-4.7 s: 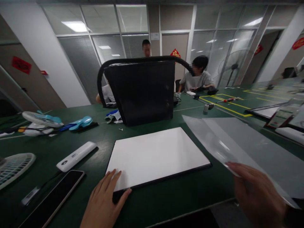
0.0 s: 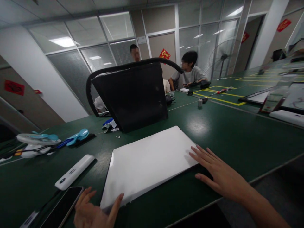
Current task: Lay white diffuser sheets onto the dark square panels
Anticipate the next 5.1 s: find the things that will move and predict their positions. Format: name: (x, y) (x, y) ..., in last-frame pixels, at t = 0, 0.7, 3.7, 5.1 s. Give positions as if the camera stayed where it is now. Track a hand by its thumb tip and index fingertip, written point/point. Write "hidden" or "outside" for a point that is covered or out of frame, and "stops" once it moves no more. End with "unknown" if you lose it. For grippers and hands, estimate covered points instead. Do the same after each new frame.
dark rectangular panel: (150, 165) (152, 162) hidden (142, 175)
opaque white sheet: (150, 162) (151, 160) (234, 135) (231, 133)
translucent diffuser sheet: (150, 162) (151, 160) (204, 130) hidden
right hand: (196, 175)/(190, 154) (198, 172)/(192, 157) (210, 146)/(201, 134) unknown

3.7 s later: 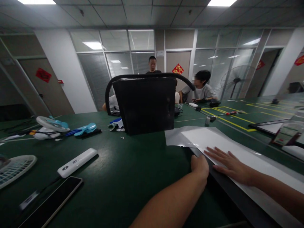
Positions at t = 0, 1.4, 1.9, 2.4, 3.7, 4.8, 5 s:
dark rectangular panel: hidden (138, 182) (137, 179) (147, 167) (157, 166) (153, 166) (153, 167)
translucent diffuser sheet: (209, 149) hidden hidden hidden (162, 166) (152, 168) (152, 168)

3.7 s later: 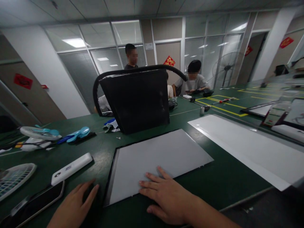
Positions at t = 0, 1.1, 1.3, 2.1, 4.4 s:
dark rectangular panel: (154, 163) (150, 163) (150, 164) (151, 164) (146, 164)
translucent diffuser sheet: (159, 161) (151, 165) (150, 165) (152, 164) (124, 173)
translucent diffuser sheet: (245, 144) (245, 144) (245, 144) (245, 144) (172, 154)
left hand: (98, 183)/(98, 179) (111, 182)/(110, 171) (111, 185)/(110, 171) (112, 187)/(109, 171) (118, 197)/(104, 168)
right hand: (145, 215)/(136, 191) (191, 166)/(193, 151) (190, 166)/(191, 150) (191, 154)/(195, 148) (202, 178)/(191, 172)

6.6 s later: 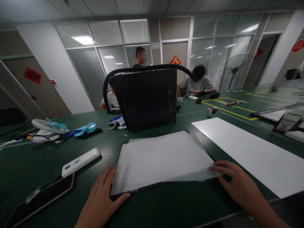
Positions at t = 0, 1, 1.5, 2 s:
opaque white sheet: (247, 149) hidden hidden (204, 145)
translucent diffuser sheet: (164, 158) (161, 159) (161, 159) (154, 162)
left hand: (126, 191)/(116, 168) (127, 196)/(126, 183) (127, 196)/(124, 184) (124, 191)/(124, 184)

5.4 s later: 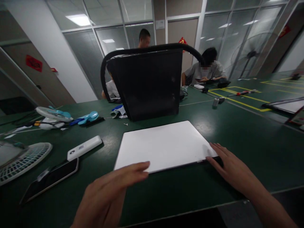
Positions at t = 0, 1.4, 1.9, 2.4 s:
dark rectangular panel: (162, 147) (198, 156) (260, 155) (242, 166)
opaque white sheet: (162, 145) (198, 153) (261, 151) (258, 144)
left hand: (122, 179)/(135, 172) (137, 157)/(139, 153) (216, 139)/(216, 140) (216, 135)/(211, 135)

